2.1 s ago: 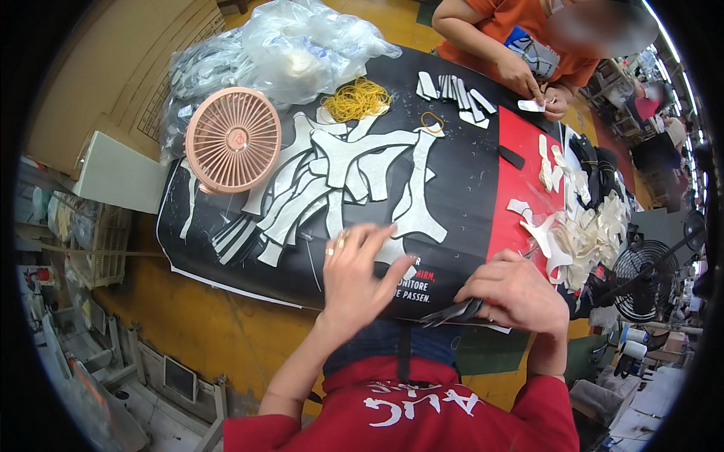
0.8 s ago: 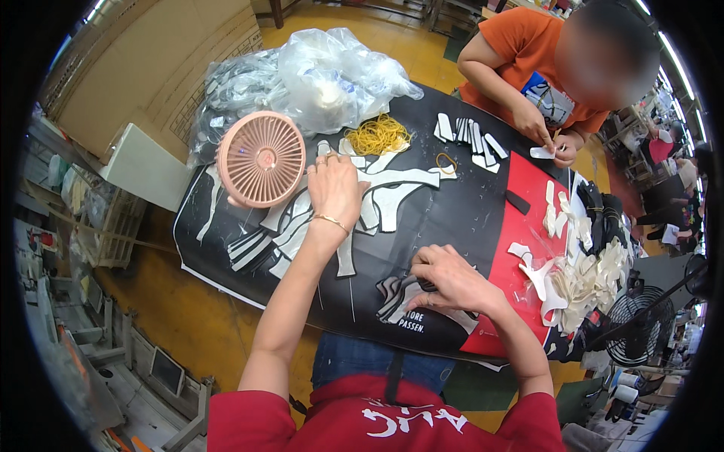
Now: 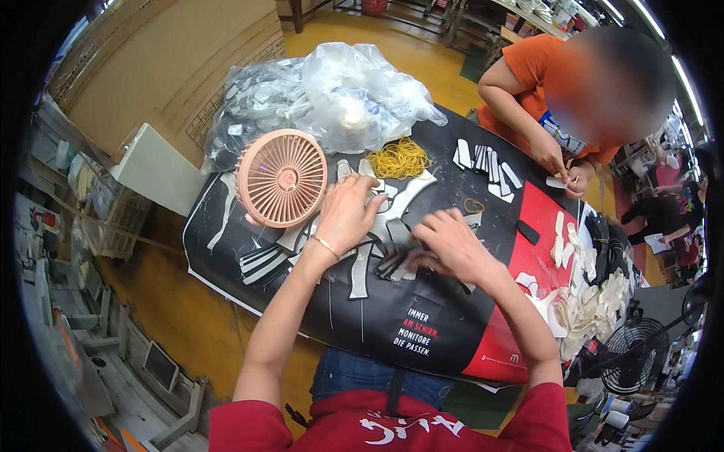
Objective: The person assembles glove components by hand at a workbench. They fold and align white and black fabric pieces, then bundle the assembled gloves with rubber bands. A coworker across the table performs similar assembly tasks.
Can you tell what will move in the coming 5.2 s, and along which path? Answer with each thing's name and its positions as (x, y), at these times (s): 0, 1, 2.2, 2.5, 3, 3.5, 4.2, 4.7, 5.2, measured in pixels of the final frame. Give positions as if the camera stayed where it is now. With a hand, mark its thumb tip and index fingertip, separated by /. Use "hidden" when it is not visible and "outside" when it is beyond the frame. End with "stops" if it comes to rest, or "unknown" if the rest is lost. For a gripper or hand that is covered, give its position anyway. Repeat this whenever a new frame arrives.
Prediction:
stack of Y-shaped white and black fabric pieces: (368, 217) (357, 234) (358, 223) (365, 248) (383, 295) (376, 332) (381, 319) (395, 301) (356, 339)
left hand: (385, 201)/(375, 195) (404, 275)/(418, 246) (373, 261)/(386, 213) (374, 294)/(389, 249) (376, 309)/(367, 290) (383, 334)/(377, 327) (349, 269)/(396, 272) (401, 344)/(419, 321) (387, 367)/(393, 329)
right hand: (418, 266)/(416, 240) (444, 301)/(426, 283) (474, 290)/(494, 248) (406, 280)/(417, 240) (380, 239)/(380, 204) (360, 231)/(340, 203) (390, 303)/(381, 279) (439, 337)/(447, 246) (364, 379)/(361, 323)

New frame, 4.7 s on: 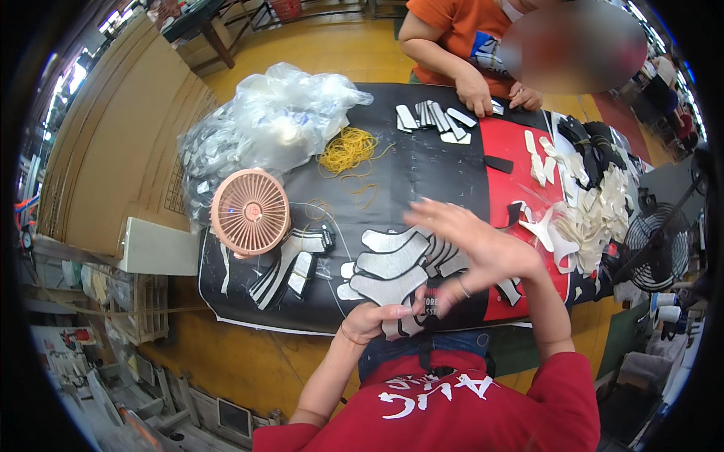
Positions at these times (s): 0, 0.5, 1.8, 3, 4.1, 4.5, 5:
stack of Y-shaped white and black fabric pieces: (390, 277) (371, 322) (413, 283) (436, 240) (460, 260) (436, 244) (401, 283)
left hand: (404, 313)/(418, 287) (407, 338)/(401, 301) (416, 270)/(423, 267) (376, 250)/(415, 227) (453, 242)/(449, 246) (397, 278)/(350, 209) (427, 340)/(431, 257)
right hand: (430, 297)/(406, 212) (373, 355)/(354, 307) (442, 271)/(461, 251) (423, 267)/(477, 192) (458, 273)/(465, 245) (436, 284)/(434, 244) (407, 314)/(386, 275)

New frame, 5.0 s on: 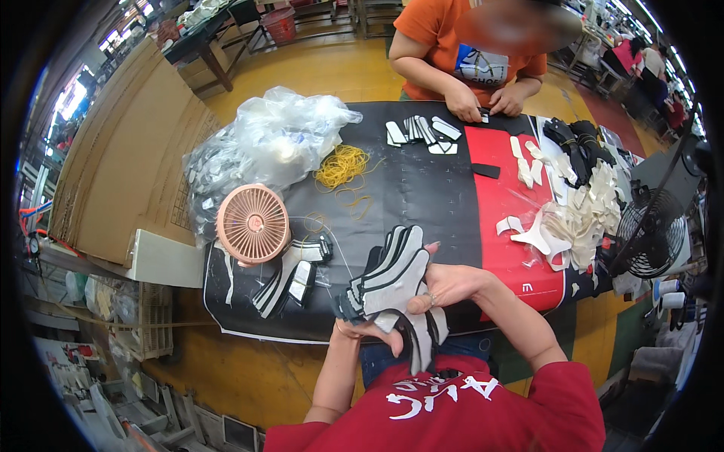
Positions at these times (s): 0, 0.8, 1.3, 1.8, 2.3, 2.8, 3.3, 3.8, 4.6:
stack of Y-shaped white and black fabric pieces: (394, 285) (392, 289) (399, 296) (390, 294) (359, 328) (338, 301) (357, 271) (345, 281) (340, 288)
yellow rubber band: hidden hidden hidden hidden hidden (360, 205) (435, 250) hidden hidden
left hand: (421, 337)/(421, 259) (407, 320)/(422, 286) (419, 324)/(429, 297) (420, 329)/(425, 288) (408, 348)/(409, 304) (369, 320)/(359, 280) (359, 279)/(381, 255) (367, 294)/(364, 253) (346, 300)/(358, 260)
right hand: (400, 312)/(381, 280) (431, 320)/(424, 251) (418, 279)/(408, 255) (405, 277)/(381, 232) (361, 335)/(349, 291) (361, 219)/(365, 209) (413, 240)/(403, 232) (393, 302)/(400, 276) (388, 305)/(393, 284)

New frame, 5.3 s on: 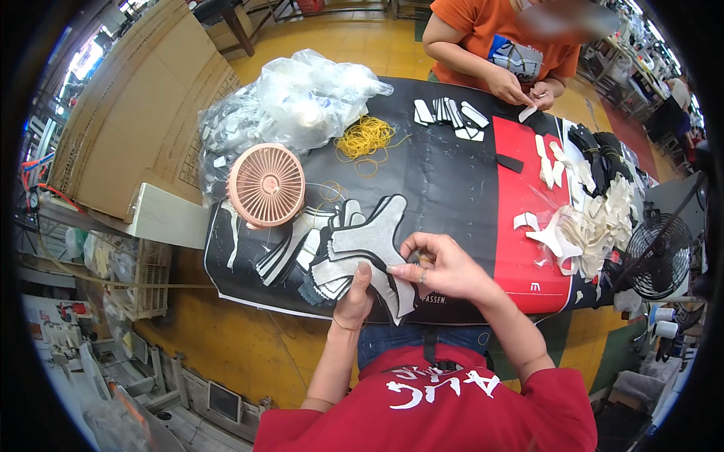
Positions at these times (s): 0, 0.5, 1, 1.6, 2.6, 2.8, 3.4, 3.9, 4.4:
stack of Y-shaped white and black fabric pieces: (368, 249) (375, 244) (379, 245) (378, 260) (338, 267) (376, 280) (395, 315) (338, 278) (426, 296)
yellow rubber band: hidden hidden hidden hidden (460, 235) (452, 230) (419, 265) (421, 271) (475, 281)
left hand: (356, 265)/(372, 237) (362, 259)/(380, 239) (359, 272)/(372, 239) (375, 297)/(379, 238) (363, 284)/(374, 246) (400, 302)/(406, 257) (457, 320)/(465, 294) (355, 288)/(360, 263) (439, 326)/(441, 296)
right hand: (392, 268)/(401, 262) (409, 256)/(399, 253) (416, 253)/(401, 245) (405, 282)/(410, 274) (471, 231)/(463, 211) (449, 241)/(454, 219) (425, 339)/(394, 278) (476, 281)/(490, 255) (475, 321)/(442, 218)

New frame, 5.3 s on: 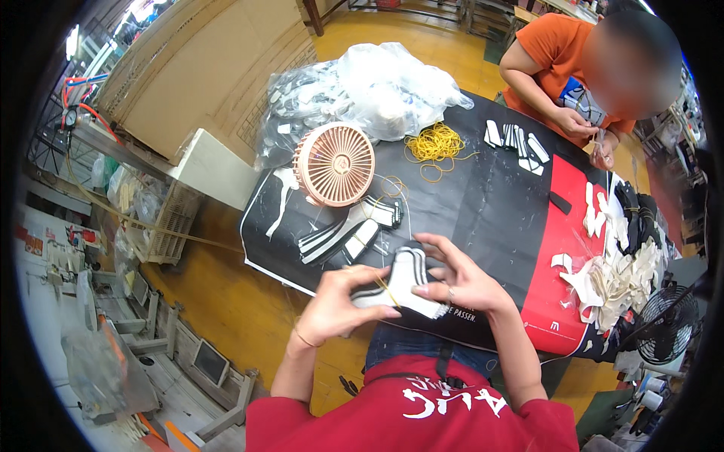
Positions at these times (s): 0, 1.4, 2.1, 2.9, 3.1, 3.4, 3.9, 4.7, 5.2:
stack of Y-shaped white and black fabric pieces: (402, 288) (385, 225) (369, 250) (400, 224) (397, 229) (392, 237) (384, 244) (376, 262) (364, 275)
bundle of long white and black fabric pieces: (345, 226) (353, 232) (354, 260) hidden hidden hidden hidden hidden hidden
small bundle of white and black fabric tabs: (361, 240) hidden (443, 261) (420, 262) (401, 273) (398, 280) (405, 293) (407, 271) (381, 286)
yellow rubber band: (388, 293) (368, 236) (351, 240) (384, 251) (393, 254) (406, 259) (395, 256) (374, 278) (354, 285)
left hand: (394, 314)/(386, 271) (370, 256)/(354, 221) (372, 282)/(362, 246) (396, 286)/(410, 247) (378, 303)/(401, 248) (349, 286)/(404, 255) (364, 270)/(413, 238) (373, 290)/(406, 260) (342, 301)/(391, 262)
right hand: (417, 291)/(416, 236) (391, 256)/(390, 192) (437, 287)/(435, 236) (401, 297)/(434, 235) (389, 304)/(404, 250) (396, 302)/(404, 265) (402, 322)/(419, 276) (403, 298)/(419, 256) (429, 186)/(436, 180)

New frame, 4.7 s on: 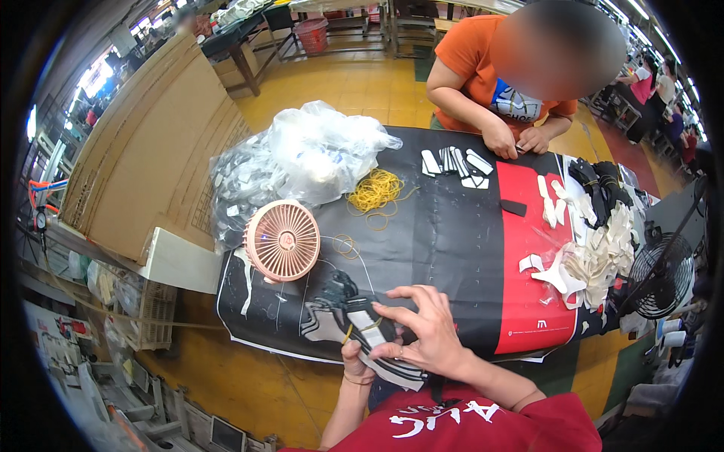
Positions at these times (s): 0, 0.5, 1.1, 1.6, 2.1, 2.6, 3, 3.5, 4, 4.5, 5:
stack of Y-shaped white and black fabric pieces: (345, 319) (337, 334) (383, 316) (416, 321) (452, 348) (453, 344) (429, 280) (476, 333) (362, 286) (408, 322) (467, 368)
small bundle of white and black fabric tabs: (368, 327) (354, 342) (405, 326) (450, 292) (480, 326) hidden hidden hidden hidden hidden hidden
yellow rubber band: (347, 333) (330, 345) (376, 325) hidden hidden hidden hidden hidden hidden hidden hidden
yellow rubber band: hidden (379, 228) (470, 270) (478, 330) (491, 324) (393, 320) (465, 398) (424, 283) (474, 324) (471, 316) (437, 370)
left hand: (348, 346)/(375, 309) (322, 362)/(359, 316) (375, 340)/(419, 300) (433, 367)/(445, 319) (442, 378)/(456, 357) (449, 345)/(438, 295) (427, 316)/(427, 289) (448, 351)/(456, 300) (381, 332)/(382, 300) (421, 370)/(434, 327) (447, 386)/(456, 361)
right hand: (375, 349)/(379, 307) (379, 233)/(385, 225) (466, 281)/(468, 267) (457, 353)/(454, 276) (487, 392)/(462, 273) (395, 353)/(358, 297) (459, 425)/(410, 402) (394, 245)/(371, 215) (582, 338)/(563, 334) (479, 356)/(446, 270) (469, 409)/(408, 366)

